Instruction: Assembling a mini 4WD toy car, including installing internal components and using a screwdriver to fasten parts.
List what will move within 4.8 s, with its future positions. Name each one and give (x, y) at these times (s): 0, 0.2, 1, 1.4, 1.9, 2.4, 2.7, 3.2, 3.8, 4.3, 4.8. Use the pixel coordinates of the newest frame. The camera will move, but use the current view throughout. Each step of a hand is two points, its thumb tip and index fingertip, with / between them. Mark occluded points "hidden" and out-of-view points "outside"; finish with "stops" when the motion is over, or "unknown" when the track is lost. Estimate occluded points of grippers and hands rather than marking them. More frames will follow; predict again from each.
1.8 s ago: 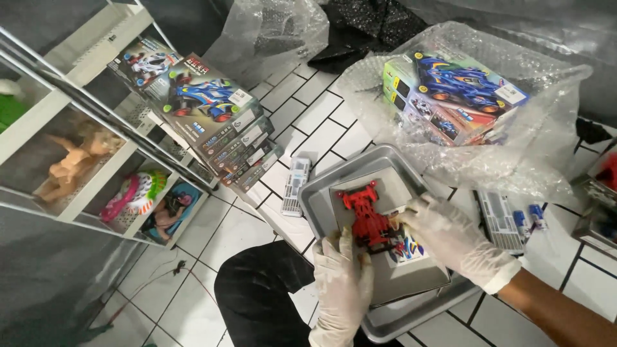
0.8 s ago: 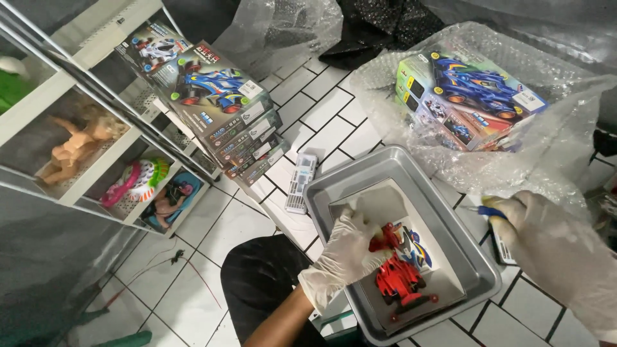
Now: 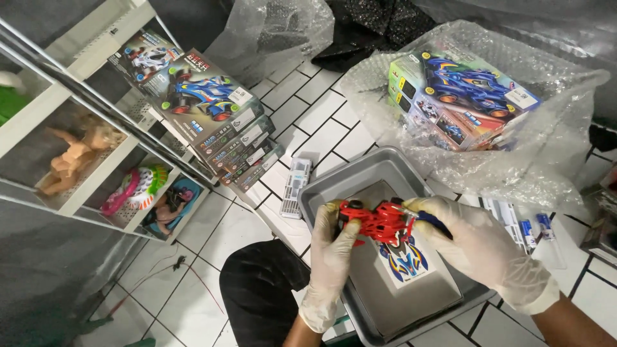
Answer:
red toy car body shell: (378, 223) (373, 225) (364, 232) (364, 234) (361, 239) (361, 241) (359, 241) (345, 238) (357, 241) (363, 239) (367, 237)
black toy car chassis: (376, 217) (370, 220) (366, 226) (362, 228) (359, 231) (360, 233) (359, 234) (347, 234) (353, 228) (354, 230) (359, 228)
blue-handled screwdriver: (430, 221) (406, 214) (381, 242) (409, 219) (413, 226) (404, 234) (412, 235) (420, 219) (412, 227) (415, 219) (421, 215)
left hand: (359, 226)/(352, 207) (358, 228)/(351, 200) (353, 247)/(349, 224) (332, 242)/(329, 218) (322, 242)/(321, 216) (323, 239)/(324, 216) (321, 238)/(322, 216) (307, 239)/(307, 217) (318, 242)/(315, 218) (317, 247)/(324, 214) (332, 250)/(329, 220)
right hand: (422, 233)/(411, 204) (402, 224)/(397, 201) (380, 256)/(366, 229) (408, 232)/(407, 207) (408, 238)/(401, 215) (414, 244)/(404, 225) (411, 248)/(402, 228) (412, 236)/(408, 218) (404, 244)/(398, 223) (410, 233)/(407, 214) (413, 227)/(404, 216)

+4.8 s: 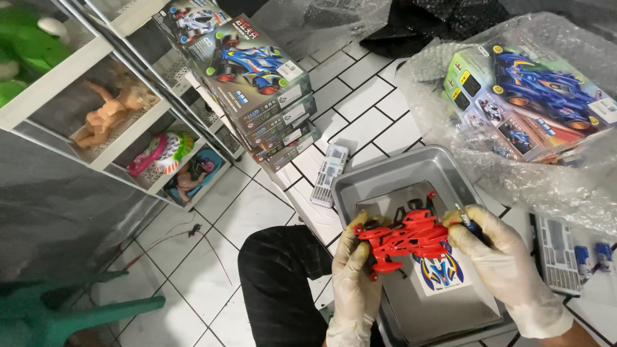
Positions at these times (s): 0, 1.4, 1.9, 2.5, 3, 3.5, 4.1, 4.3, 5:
red toy car body shell: (405, 240) (450, 268) (433, 273) (422, 281) stops
black toy car chassis: (398, 229) (352, 216) (350, 230) (369, 219) (386, 227) (396, 241) (384, 243) (383, 239) (380, 237)
blue-handled screwdriver: (470, 226) (485, 231) (451, 281) (452, 288) stops
blue and white AA battery: (582, 258) (582, 258) (582, 258) (582, 258) (514, 246) (432, 231) (401, 236) (396, 239) (390, 238)
left hand: (368, 249)/(364, 217) (323, 242)/(314, 198) (312, 240)/(321, 229) (329, 230)/(346, 207) (366, 240)/(373, 225) (370, 244)/(377, 233) (368, 247)/(377, 231) (381, 256)/(382, 243) (380, 255)/(383, 245)
right hand: (454, 236)/(446, 223) (471, 241)/(455, 235) (452, 269)/(437, 236) (594, 264)/(574, 228) (604, 292)/(606, 269) (429, 245)/(422, 218) (403, 249)/(399, 229) (409, 250)/(395, 231) (399, 257)/(398, 237)

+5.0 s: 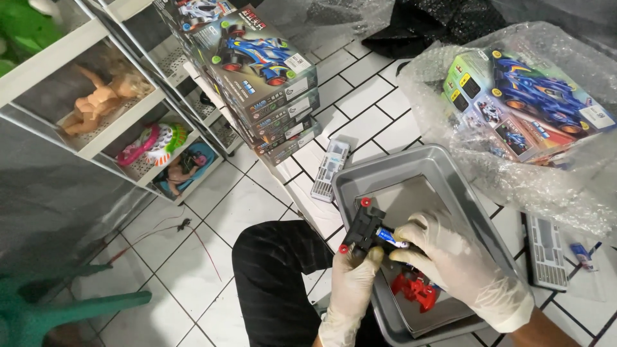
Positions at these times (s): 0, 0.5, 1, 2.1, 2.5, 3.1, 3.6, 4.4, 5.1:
blue and white AA battery: (391, 238) (397, 230) (382, 241) (406, 235) (402, 236) (397, 236) (387, 242) (393, 257) (385, 271)
left hand: (378, 255)/(381, 245) (376, 252)/(379, 245) (375, 251)/(378, 244) (369, 254)/(371, 245) (370, 254)/(374, 250) (368, 254)/(371, 245) (371, 256)/(375, 245) (363, 257)/(369, 231) (371, 256)/(372, 247)
right hand: (398, 258)/(398, 237) (415, 245)/(411, 227) (397, 253)/(393, 230) (414, 244)/(412, 214) (413, 247)/(408, 223) (410, 254)/(411, 230) (398, 260)/(400, 240) (404, 267)/(382, 238) (400, 279)/(382, 242)

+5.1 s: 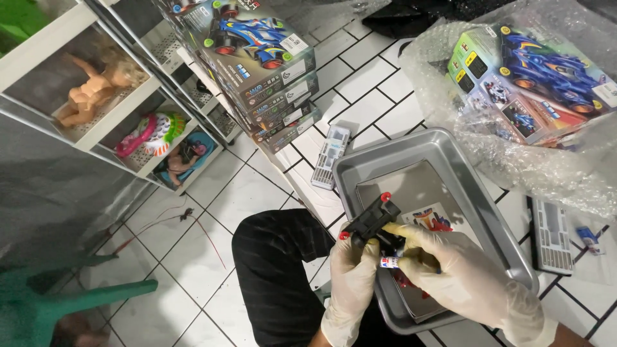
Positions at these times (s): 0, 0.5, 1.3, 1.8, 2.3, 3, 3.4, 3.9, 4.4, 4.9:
black toy car chassis: (381, 231) (370, 232) (371, 246) (379, 249) (384, 249) (387, 247) (383, 248) (374, 246) (376, 249) (373, 244)
blue and white AA battery: (390, 262) (378, 278) (411, 220) (400, 190) (402, 192) (403, 196) (396, 201) (382, 241) (381, 242) (373, 234)
left hand: (376, 246)/(377, 237) (368, 240)/(364, 224) (357, 236)/(349, 215) (369, 239)/(363, 217) (372, 242)/(364, 217) (377, 242)/(371, 215) (369, 239)/(365, 218) (360, 238)/(355, 222) (365, 242)/(362, 226) (357, 236)/(355, 218)
right hand: (405, 270)/(387, 232) (392, 277)/(377, 222) (438, 230)/(411, 221) (392, 247)/(390, 205) (392, 238)/(391, 204) (401, 227)/(403, 199) (392, 233)/(392, 205) (391, 261)/(393, 235) (386, 273)/(389, 243) (392, 254)/(385, 232)

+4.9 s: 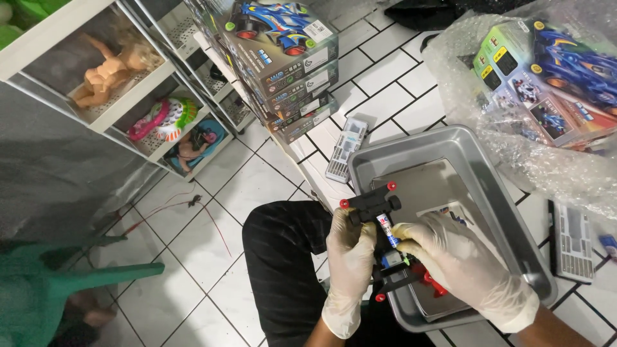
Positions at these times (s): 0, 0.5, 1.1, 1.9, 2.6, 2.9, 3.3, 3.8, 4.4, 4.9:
black toy car chassis: (386, 239) (382, 237) (382, 230) (390, 229) (388, 226) (390, 226) stops
blue and white AA battery: (388, 229) (383, 227) (386, 220) (398, 224) (397, 218) stops
left hand: (370, 230)/(368, 213) (369, 231)/(365, 205) (372, 231)/(370, 207) (388, 243)/(381, 201) (382, 234)/(378, 199) (382, 233)/(380, 197) (382, 230)/(380, 200) (381, 232)/(380, 198) (386, 232)/(384, 198) (384, 231)/(386, 202)
right hand: (405, 251)/(400, 228) (409, 247)/(396, 231) (409, 245)/(396, 228) (409, 241)/(413, 236) (406, 241)/(404, 230) (414, 244)/(400, 232) (412, 238)/(414, 219) (416, 239)/(416, 228) (414, 241)/(413, 231) (420, 248)/(408, 228)

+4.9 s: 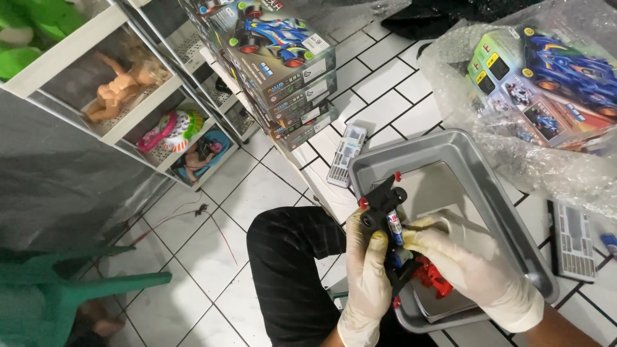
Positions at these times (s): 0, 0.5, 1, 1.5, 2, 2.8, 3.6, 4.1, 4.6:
black toy car chassis: (391, 235) (395, 236) (390, 233) (351, 225) (356, 226) (449, 227) (453, 235) (459, 237) (459, 242)
blue and white AA battery: (394, 227) (398, 227) (392, 227) (349, 215) (355, 218) (450, 223) (454, 228) hidden hidden
blue and white AA battery: (612, 245) (612, 245) (612, 245) (612, 245) outside (568, 240) (555, 239) (522, 242) (507, 244)
left hand: (382, 238)/(384, 210) (385, 239)/(389, 212) (396, 237)/(386, 208) (345, 223)/(344, 208) (354, 231)/(351, 221) (462, 255)/(455, 219) (449, 273)/(454, 220) (459, 273)/(467, 230) (464, 272)/(468, 233)
right hand: (418, 255)/(406, 235) (418, 249)/(411, 232) (423, 254)/(412, 231) (474, 254)/(473, 244) outside (511, 260)/(512, 230) (489, 257)/(489, 231) (477, 259)/(471, 234) (473, 259)/(472, 236)

